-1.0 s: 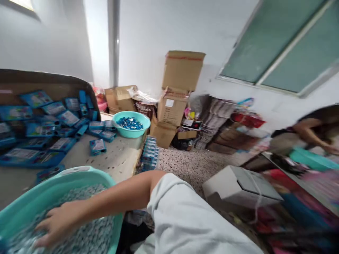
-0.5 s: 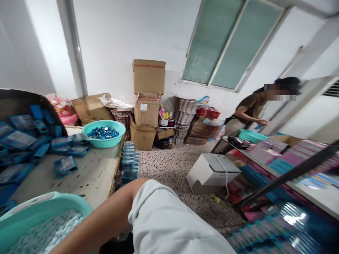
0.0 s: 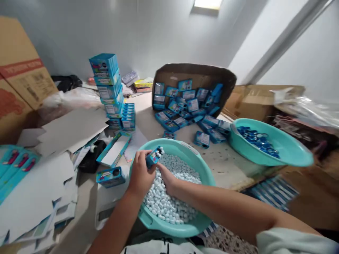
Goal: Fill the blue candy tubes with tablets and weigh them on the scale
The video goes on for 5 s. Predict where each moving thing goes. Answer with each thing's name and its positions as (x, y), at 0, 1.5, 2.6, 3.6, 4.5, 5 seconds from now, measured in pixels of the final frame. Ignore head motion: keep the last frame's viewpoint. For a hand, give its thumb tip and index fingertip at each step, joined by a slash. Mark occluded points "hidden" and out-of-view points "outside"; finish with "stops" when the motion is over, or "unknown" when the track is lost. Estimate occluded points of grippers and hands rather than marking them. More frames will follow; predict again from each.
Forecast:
blue candy box: (155, 157) (163, 166) (153, 161) (155, 161) (157, 161) (151, 157)
left hand: (152, 160)/(151, 152) (158, 174)/(162, 162) (152, 166)/(153, 154) (154, 166)/(155, 156) (155, 166)/(156, 157) (152, 161)/(150, 155)
right hand: (151, 158)/(144, 167) (176, 142)/(173, 145) (157, 163)/(161, 161) (159, 156)/(158, 155) (160, 155)/(162, 150) (152, 182)/(152, 166)

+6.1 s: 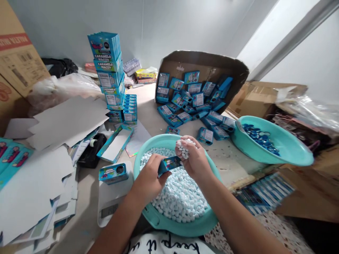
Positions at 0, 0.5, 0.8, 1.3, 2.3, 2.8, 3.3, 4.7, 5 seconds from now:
blue candy box: (170, 164) (168, 164) (167, 164) (164, 162) (161, 159) (162, 160) (165, 159) (185, 149) (187, 150)
left hand: (168, 170)/(171, 160) (168, 169)/(171, 159) (168, 169)/(170, 159) (166, 166)/(167, 156) (163, 162)/(163, 153) (165, 163)/(165, 155) (165, 163)/(165, 155) (161, 184)/(164, 172) (111, 179)/(114, 162)
right hand: (180, 139)/(182, 140) (178, 143)/(182, 144) (186, 140)/(182, 153) (190, 148)/(177, 147) (171, 151)/(171, 155) (170, 153)/(168, 154) (170, 153)/(168, 148) (177, 149)/(185, 144) (180, 151)/(187, 144)

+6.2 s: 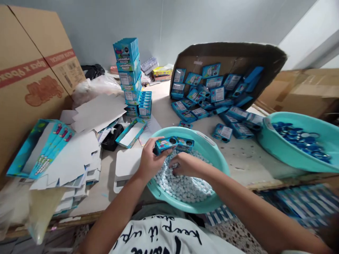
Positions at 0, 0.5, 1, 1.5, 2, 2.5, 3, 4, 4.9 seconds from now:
blue candy box: (166, 145) (172, 150) (169, 153) (167, 152) (167, 152) (172, 149) (171, 149) (172, 152) (173, 152)
left hand: (171, 150)/(165, 140) (176, 156)/(173, 145) (177, 158)/(174, 146) (177, 157)/(173, 146) (176, 157)/(173, 145) (176, 156)/(172, 145) (174, 154)/(170, 143) (177, 159)/(174, 146) (177, 157)/(174, 146)
right hand: (174, 172)/(168, 170) (185, 148)/(183, 148) (177, 148)/(179, 147) (177, 150)/(176, 150) (182, 147)/(178, 156) (190, 147)/(179, 148) (192, 151)/(185, 152) (185, 148)/(177, 146) (189, 146)/(175, 143)

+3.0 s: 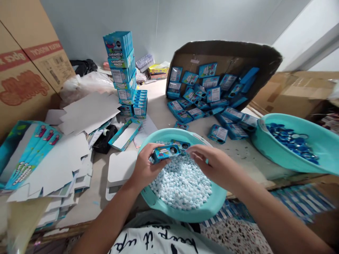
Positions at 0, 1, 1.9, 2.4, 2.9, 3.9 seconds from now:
blue candy box: (167, 152) (168, 156) (168, 156) (167, 156) (164, 150) (114, 155)
left hand: (170, 158)/(165, 146) (173, 163)/(169, 150) (173, 162)/(169, 149) (173, 162)/(169, 149) (168, 156)/(162, 144) (85, 161)/(98, 148)
right hand: (189, 155)/(181, 155) (181, 152)/(172, 149) (185, 150)/(171, 146) (188, 152)/(178, 156) (188, 163)/(178, 161) (169, 178)/(167, 167)

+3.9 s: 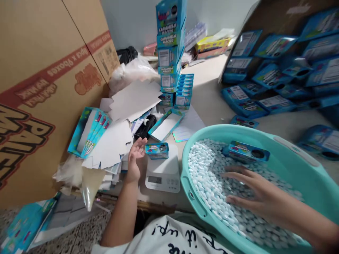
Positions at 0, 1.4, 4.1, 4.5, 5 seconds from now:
blue candy box: (157, 150) (157, 150) (157, 150) (185, 156) (192, 156)
left hand: (131, 152)/(141, 139) (135, 154)/(146, 142) (156, 157)/(154, 142) (174, 157)/(183, 150) (182, 158)/(201, 155)
right hand: (224, 193)/(218, 175) (231, 179)/(227, 179) (226, 178)/(224, 179) (228, 181)/(223, 181) (234, 186)/(227, 184)

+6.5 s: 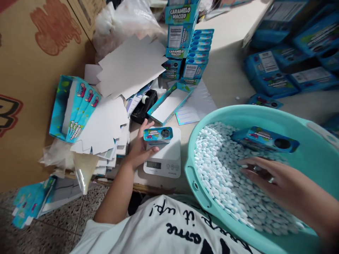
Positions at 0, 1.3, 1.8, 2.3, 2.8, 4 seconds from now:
blue candy box: (158, 135) (184, 146) (159, 137) stops
left hand: (157, 149)/(149, 120) (174, 150)/(182, 137) (142, 148)/(141, 122) (127, 131)/(143, 122) (131, 135)/(148, 125) (124, 131)/(139, 123)
right hand: (240, 167)/(237, 167) (250, 173)/(235, 169) (247, 170)/(233, 167) (250, 169)/(237, 167) (244, 168)/(234, 166) (240, 168)/(234, 166)

